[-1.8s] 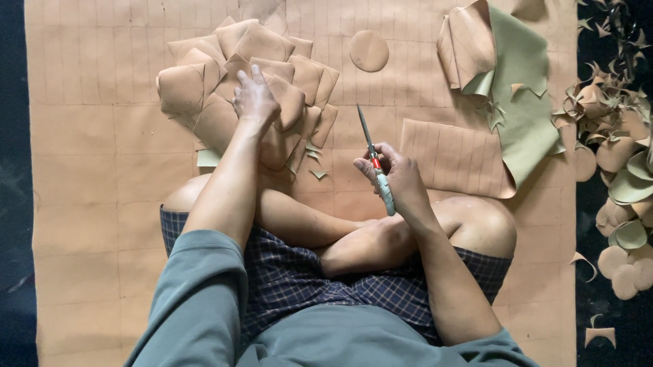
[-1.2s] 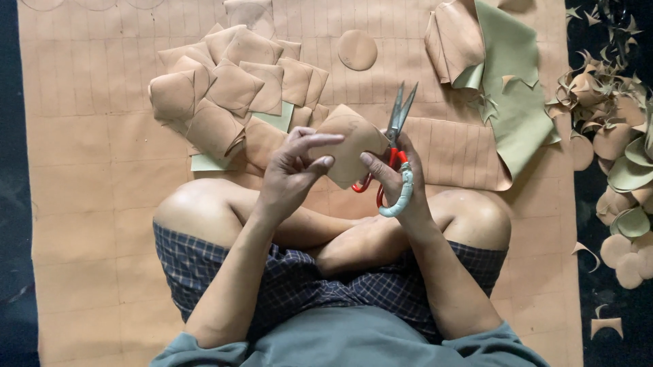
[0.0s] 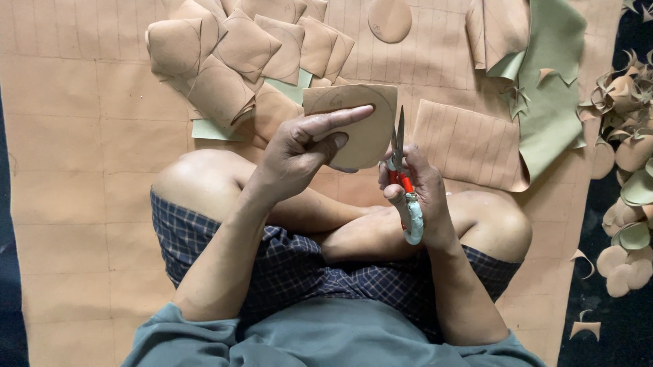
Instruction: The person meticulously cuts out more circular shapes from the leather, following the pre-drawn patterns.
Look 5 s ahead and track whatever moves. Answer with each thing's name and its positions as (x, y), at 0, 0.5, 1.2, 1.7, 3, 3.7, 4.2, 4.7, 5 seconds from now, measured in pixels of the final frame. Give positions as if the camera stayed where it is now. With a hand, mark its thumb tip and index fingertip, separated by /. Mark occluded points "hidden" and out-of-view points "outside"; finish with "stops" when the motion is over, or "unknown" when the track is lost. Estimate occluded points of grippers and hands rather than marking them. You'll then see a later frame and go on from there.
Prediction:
red-handled scissors: (401, 171) (400, 174) (398, 176) (393, 179) (392, 190) (400, 194) (453, 154) (432, 153) (394, 166)
tan leather piece marked with a circle: (353, 126) (356, 126) (353, 131) (348, 137) (338, 161) (331, 162) (386, 151) (377, 136) (350, 117)
left hand: (339, 135)/(358, 111) (347, 141)/(364, 113) (344, 149)/(366, 125) (326, 145)/(365, 128) (300, 169)/(357, 158) (296, 168)/(349, 160) (350, 152)/(358, 150) (375, 157)/(381, 152) (348, 131)/(353, 115)
right hand: (383, 191)/(383, 158) (382, 195)/(388, 165) (379, 193)/(383, 167) (380, 194)/(378, 173) (379, 210)/(381, 189) (380, 205)/(385, 197) (415, 157)/(443, 138) (393, 157)/(414, 138) (381, 180)/(375, 154)

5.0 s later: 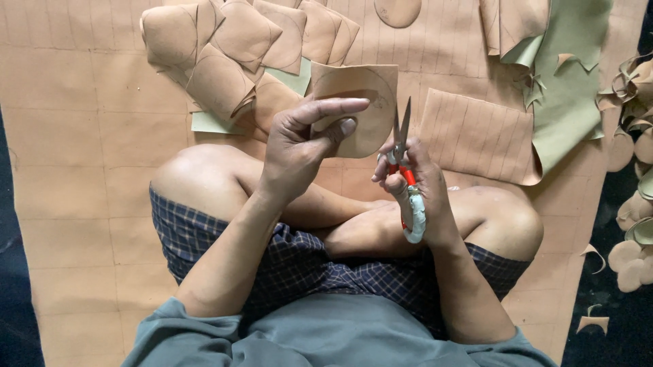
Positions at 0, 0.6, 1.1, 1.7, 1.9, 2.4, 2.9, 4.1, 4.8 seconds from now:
red-handled scissors: (401, 163) (404, 165) (407, 176) (400, 175) (404, 177) (401, 183) (404, 186) (434, 150) (401, 162)
tan leather piece marked with a circle: (354, 110) (367, 121) (360, 117) (353, 123) (352, 125) (342, 134) (340, 143) (378, 126) (364, 111)
left hand: (353, 126)/(358, 109) (364, 132)/(369, 110) (355, 131)/(365, 102) (348, 137)/(364, 114) (347, 139)/(366, 118) (336, 149)/(360, 126) (335, 155)/(359, 135) (383, 137)/(391, 103) (360, 125)/(360, 84)
right hand: (387, 179)/(381, 150) (385, 179)/(388, 155) (390, 189)/(392, 165) (385, 191)/(385, 168) (383, 181)/(388, 172) (382, 194)/(387, 184) (384, 194)/(390, 188) (405, 154)/(425, 121) (385, 179)/(384, 154)

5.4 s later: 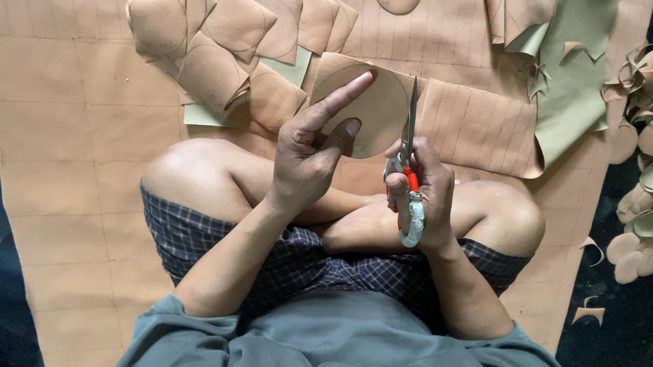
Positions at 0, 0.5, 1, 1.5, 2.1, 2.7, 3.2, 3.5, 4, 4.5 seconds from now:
red-handled scissors: (407, 163) (407, 168) (407, 166) (403, 165) (404, 167) (403, 176) (404, 179) (404, 180) (406, 166) (394, 180)
tan leather piece marked with a circle: (363, 106) (361, 105) (362, 108) (363, 108) (360, 110) (349, 113) (345, 116) (344, 118) (348, 141) (344, 149)
left hand: (360, 121)/(365, 77) (349, 126)/(370, 87) (350, 128)/(371, 89) (355, 126)/(369, 86) (349, 130)/(371, 92) (338, 127)/(363, 103) (324, 135)/(359, 103) (321, 136)/(356, 103) (349, 144)/(367, 147) (344, 149)/(367, 141)
right hand: (390, 179)/(389, 159) (394, 177)/(390, 164) (393, 181)/(390, 158) (390, 185)/(390, 161) (388, 177)/(388, 160) (388, 190)/(385, 169) (385, 187)/(386, 178) (385, 184)/(386, 177) (401, 189)/(385, 160) (377, 208)/(384, 183)

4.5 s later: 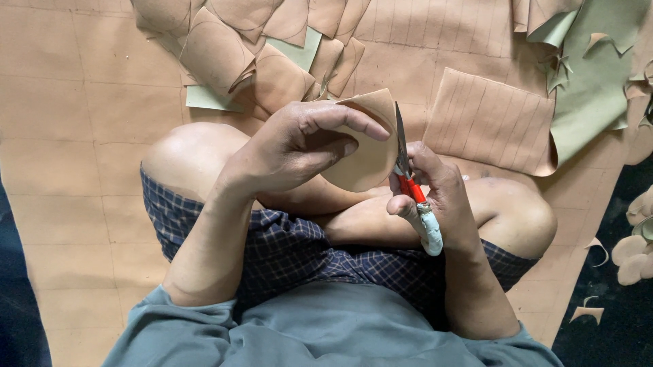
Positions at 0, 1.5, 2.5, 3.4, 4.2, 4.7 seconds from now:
red-handled scissors: (407, 177) (406, 176) (400, 184) (399, 192) (438, 160) (519, 141)
tan leather piece marked with a circle: (357, 143) (354, 137) (336, 157) (326, 172) (336, 146) (400, 3)
left hand: (357, 143)/(383, 135) (358, 133)/(378, 121) (330, 152)/(370, 150) (314, 164)/(347, 172) (344, 149)/(352, 141) (412, 27)/outside
right hand: (389, 207)/(395, 180) (387, 203)/(402, 183) (379, 216)/(383, 179) (378, 219)/(386, 195) (413, 164)/(410, 152) (512, 128)/(487, 128)

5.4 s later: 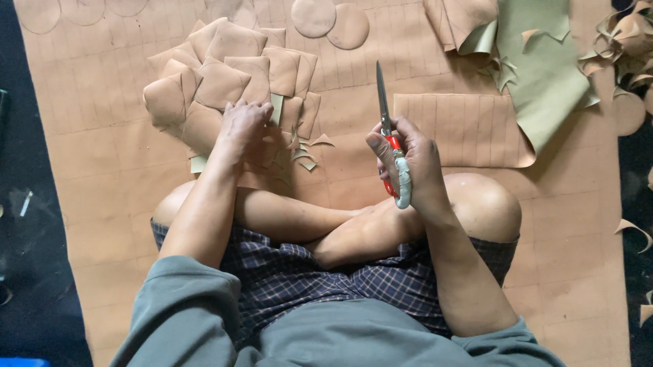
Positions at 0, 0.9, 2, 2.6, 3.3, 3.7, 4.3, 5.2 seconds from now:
red-handled scissors: (390, 138) (379, 140) (341, 163) (337, 170) (336, 171) (337, 170) (332, 176) (331, 180)
tan leather piece marked with a circle: (259, 129) (321, 158) (275, 134) (260, 134) (250, 140) (251, 139) (254, 139) (244, 151)
left hand: (269, 136)/(267, 117) (340, 161)/(338, 151) (306, 135)/(221, 89) (285, 135)/(289, 131) (278, 144)/(283, 135) (281, 144)/(285, 133) (276, 148)/(284, 129) (271, 155)/(279, 140)
right hand: (368, 136)/(373, 137) (350, 151)/(368, 128) (320, 168)/(339, 162) (317, 183)/(331, 167) (316, 188)/(330, 168) (316, 187)/(333, 166) (314, 184)/(330, 176) (313, 194)/(328, 181)

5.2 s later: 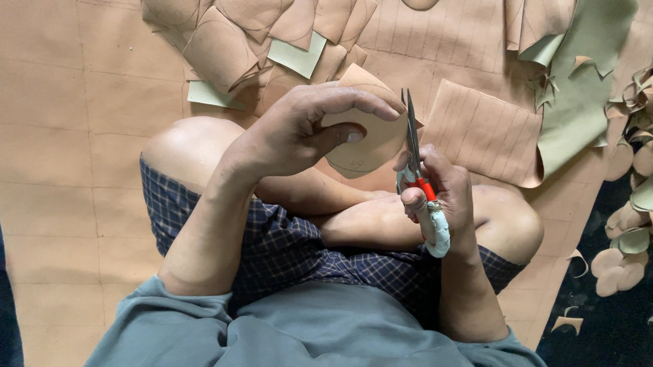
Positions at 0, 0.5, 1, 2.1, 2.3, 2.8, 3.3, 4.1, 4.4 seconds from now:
red-handled scissors: (418, 176) (417, 179) (428, 184) (464, 144) (480, 143) (421, 159) (428, 160) (424, 175) (420, 169)
tan leather piece marked with a circle: (364, 123) (357, 123) (352, 121) (397, 121) (404, 126) (387, 101) (398, 104) (384, 103) (382, 107)
left hand: (364, 128)/(392, 116) (356, 129)/(381, 122) (355, 127)/(374, 121) (406, 133)/(405, 91) (407, 129)/(407, 87) (388, 119)/(393, 79) (398, 115)/(412, 82) (382, 117)/(405, 91) (376, 121)/(399, 103)
right hand: (408, 192)/(399, 171) (402, 187)/(400, 175) (405, 190)/(406, 180) (422, 143)/(449, 124) (439, 134)/(468, 117) (404, 179)/(401, 146) (413, 178)/(412, 152) (404, 194)/(404, 164) (407, 187)/(403, 160)

